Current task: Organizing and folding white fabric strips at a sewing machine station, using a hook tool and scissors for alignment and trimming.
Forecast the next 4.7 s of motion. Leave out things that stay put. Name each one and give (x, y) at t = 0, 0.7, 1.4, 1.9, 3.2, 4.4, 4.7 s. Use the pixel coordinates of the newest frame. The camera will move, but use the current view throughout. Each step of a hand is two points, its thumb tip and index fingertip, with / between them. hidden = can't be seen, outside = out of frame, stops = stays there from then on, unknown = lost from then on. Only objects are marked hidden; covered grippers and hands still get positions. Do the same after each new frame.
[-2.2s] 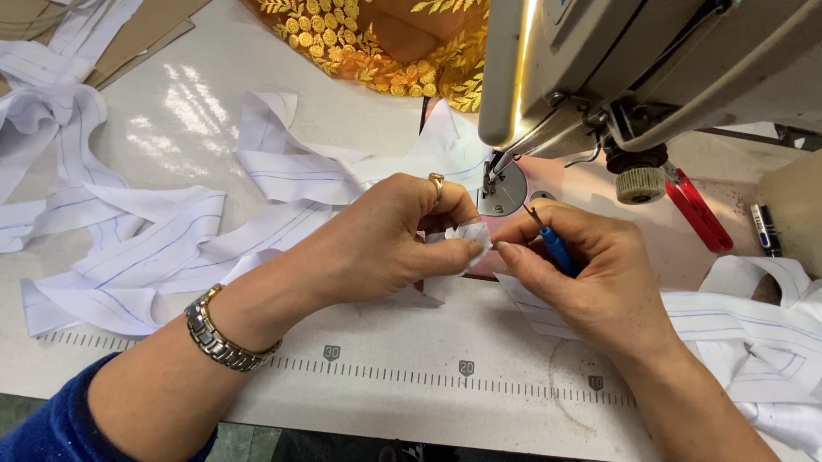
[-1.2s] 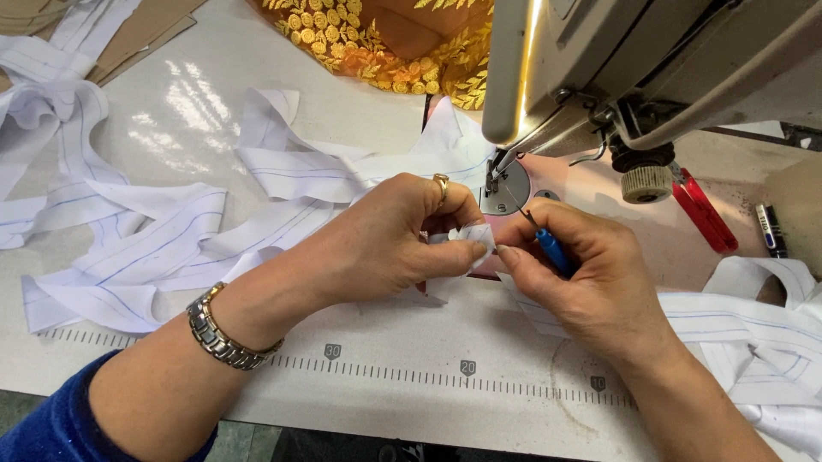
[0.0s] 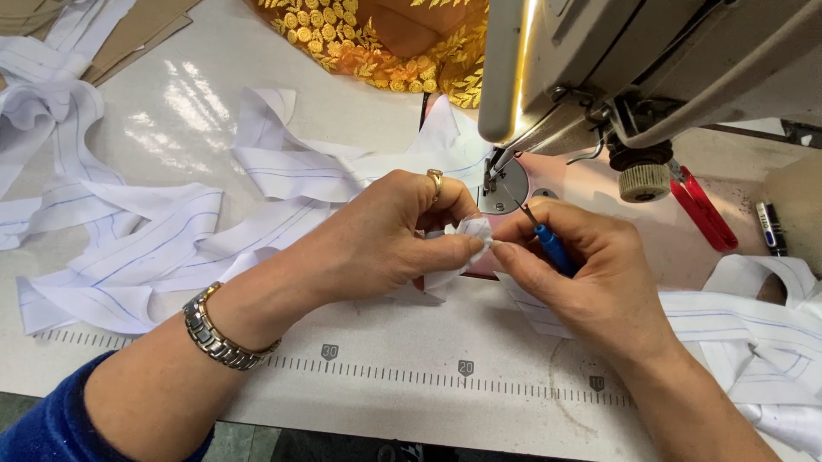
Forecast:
blue-handled seam ripper: (547, 243) (537, 240) (548, 233) (550, 230) (550, 233) (574, 228) (578, 226)
white fabric strip with blue lines: (466, 240) (465, 243) (477, 253) (476, 260) (468, 264) (474, 252) (474, 259)
left hand: (484, 245)/(475, 259) (485, 246)/(473, 261) (480, 264)/(488, 262) (484, 242)/(483, 257) (491, 245)/(481, 263) (459, 229)/(456, 246) (477, 229)/(460, 256)
right hand: (496, 245)/(489, 254) (488, 245)/(501, 263) (508, 239)/(523, 258) (513, 237)/(525, 254) (512, 239)/(524, 258) (535, 232)/(551, 254) (537, 227)/(552, 250)

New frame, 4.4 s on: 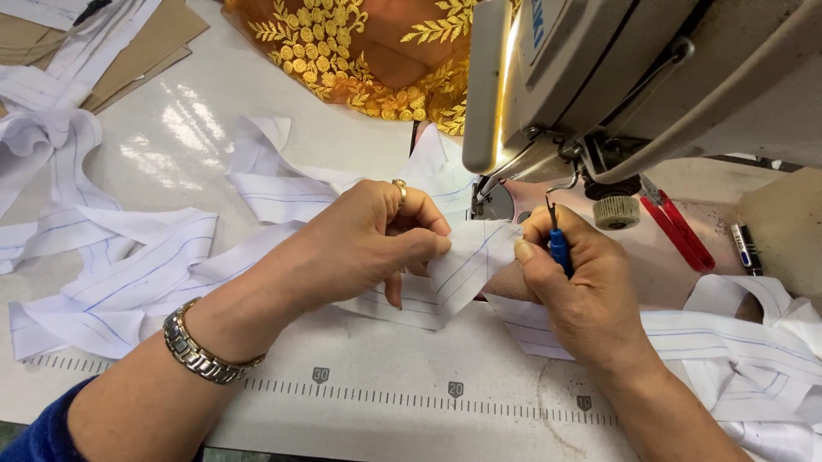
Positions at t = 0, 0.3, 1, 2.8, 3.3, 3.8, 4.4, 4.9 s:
blue-handled seam ripper: (557, 243) (561, 241) (545, 251) (584, 216) stops
white fabric strip with blue lines: (462, 266) (463, 272) (448, 256) (426, 248) (429, 234) (428, 223) (439, 235) (439, 237)
left hand: (447, 244)/(444, 260) (464, 244)/(449, 269) (466, 248)/(451, 265) (465, 263)/(462, 257) (458, 243)/(463, 243) (453, 234)/(465, 221) (461, 247)/(469, 214) (462, 248)/(473, 216)
right hand: (520, 246)/(536, 267) (522, 242)/(536, 263) (512, 253)/(508, 266) unknown

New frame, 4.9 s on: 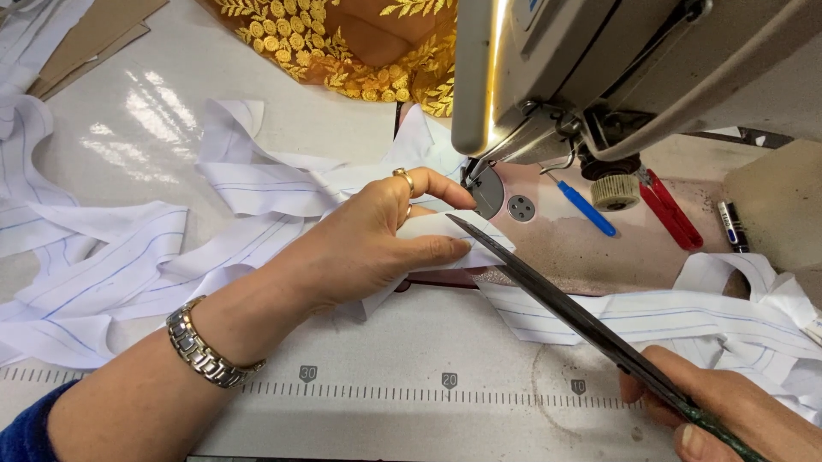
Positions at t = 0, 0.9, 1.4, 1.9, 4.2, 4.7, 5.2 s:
white fabric strip with blue lines: (439, 236) (436, 236) (436, 236) (435, 237) (429, 260) (417, 275) (423, 284)
left hand: (465, 248)/(474, 212) (469, 251)/(475, 215) (467, 254)/(478, 217) (466, 256)/(478, 220) (471, 252)/(478, 239) (462, 260)/(472, 246) (457, 268)/(464, 245)
right hand: (651, 411)/(628, 412) (661, 414)/(644, 418) (651, 413)/(658, 422) (655, 410)/(643, 411) unknown

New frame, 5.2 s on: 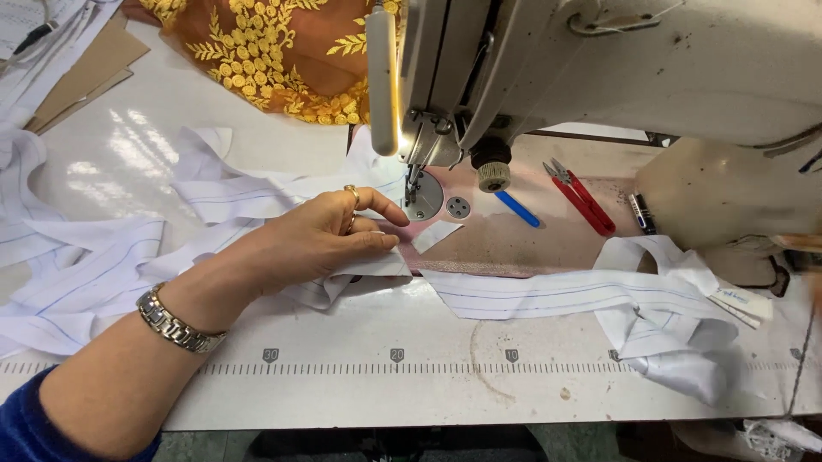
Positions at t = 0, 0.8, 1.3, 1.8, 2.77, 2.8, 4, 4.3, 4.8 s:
white fabric strip with blue lines: (366, 261) (375, 264) (388, 268) (376, 287) (315, 284) (314, 284) (325, 252) (305, 262) (307, 291)
small white fabric offcut: (435, 235) (740, 372) hidden hidden hidden hidden hidden hidden hidden
left hand: (391, 243)/(401, 228) (394, 237)/(412, 234) (393, 230)/(410, 232) (403, 252)/(419, 242) (295, 150)/(302, 143) (300, 156)/(309, 151) (286, 221)/(280, 173) (211, 221)/(233, 218) (242, 289)/(269, 259)
right hand: (719, 347)/(711, 332) (765, 384)/(760, 382) outside (505, 310)/(494, 305) (429, 286)/(421, 267) (429, 286)/(421, 267) (422, 289)/(415, 270) (433, 281)/(425, 262) (512, 306)/(502, 301)

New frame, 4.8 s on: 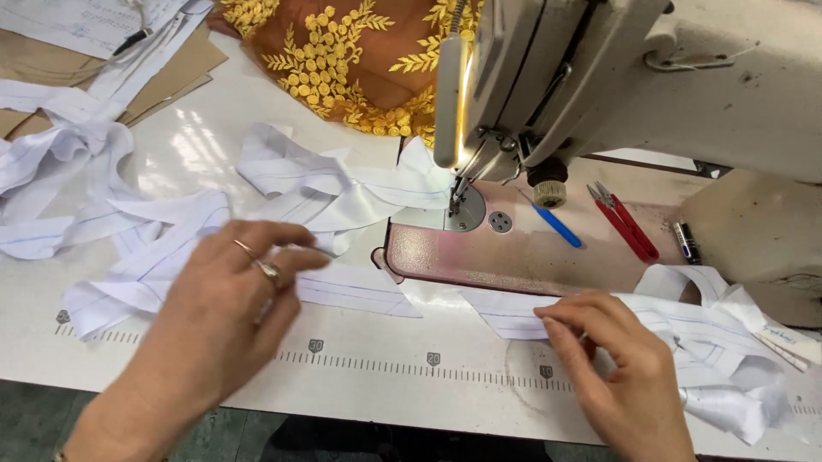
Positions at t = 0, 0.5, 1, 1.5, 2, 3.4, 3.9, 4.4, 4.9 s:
white fabric strip with blue lines: (347, 289) (347, 289) (373, 296) (438, 308) (440, 299) (447, 308) (442, 303) stops
white fabric strip with blue lines: (687, 331) (687, 331) (669, 331) (656, 350) stops
left hand: (296, 284)/(323, 259) (352, 300)/(369, 271) (377, 289)/(372, 274) (464, 281)/(457, 281) (456, 293)/(469, 273) (468, 302)/(475, 290) (467, 290)/(458, 290) (465, 293)/(439, 287) (462, 291)/(447, 294)
right hand: (549, 326)/(539, 320) (542, 366)/(526, 344) (500, 327)/(504, 324) (480, 293)/(479, 283) (483, 298)/(475, 292) (489, 304)/(481, 293) (524, 271)/(479, 286) (473, 273)/(469, 286) (493, 265)/(484, 283)

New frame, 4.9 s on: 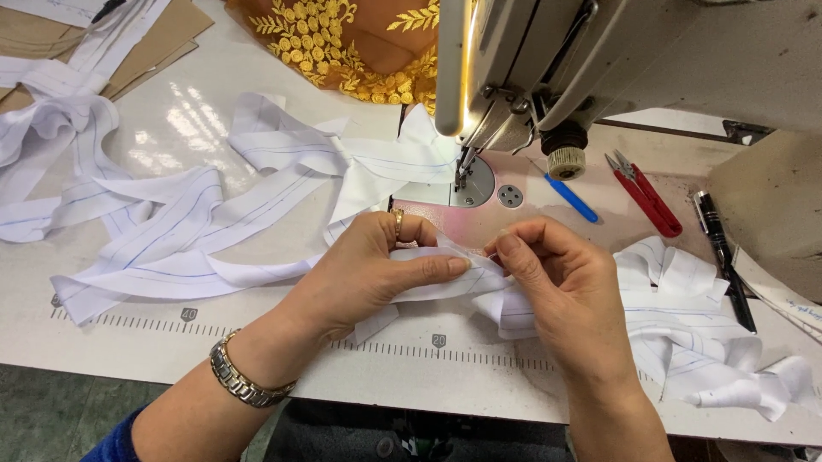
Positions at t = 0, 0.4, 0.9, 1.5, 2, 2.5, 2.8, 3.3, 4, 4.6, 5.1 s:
white fabric strip with blue lines: (439, 278) (439, 280) (441, 278) (443, 279) (441, 276) (447, 276) (443, 237) (226, 234) (299, 206) (422, 304) (414, 303)
white fabric strip with blue lines: (670, 321) (670, 321) (670, 321) (670, 321) (671, 328) (673, 327) (696, 318) (636, 263) (675, 279) (779, 292) outside
left hand: (467, 264)/(452, 267) (469, 264)/(456, 270) (468, 263)/(455, 269) (468, 262)/(449, 274) (466, 257)/(455, 264) (472, 263)/(466, 273) (443, 225)/(451, 222) (104, 142)/(122, 128) (282, 140)/(263, 156) (419, 271)/(418, 283) (414, 271)/(411, 285)
right hand: (501, 236)/(492, 255) (522, 235)/(510, 256) (578, 232)/(566, 261) (604, 223)/(601, 228) (474, 308)/(470, 253) (477, 278)/(465, 282) (518, 334)/(509, 301) outside (540, 263)/(537, 262) outside outside

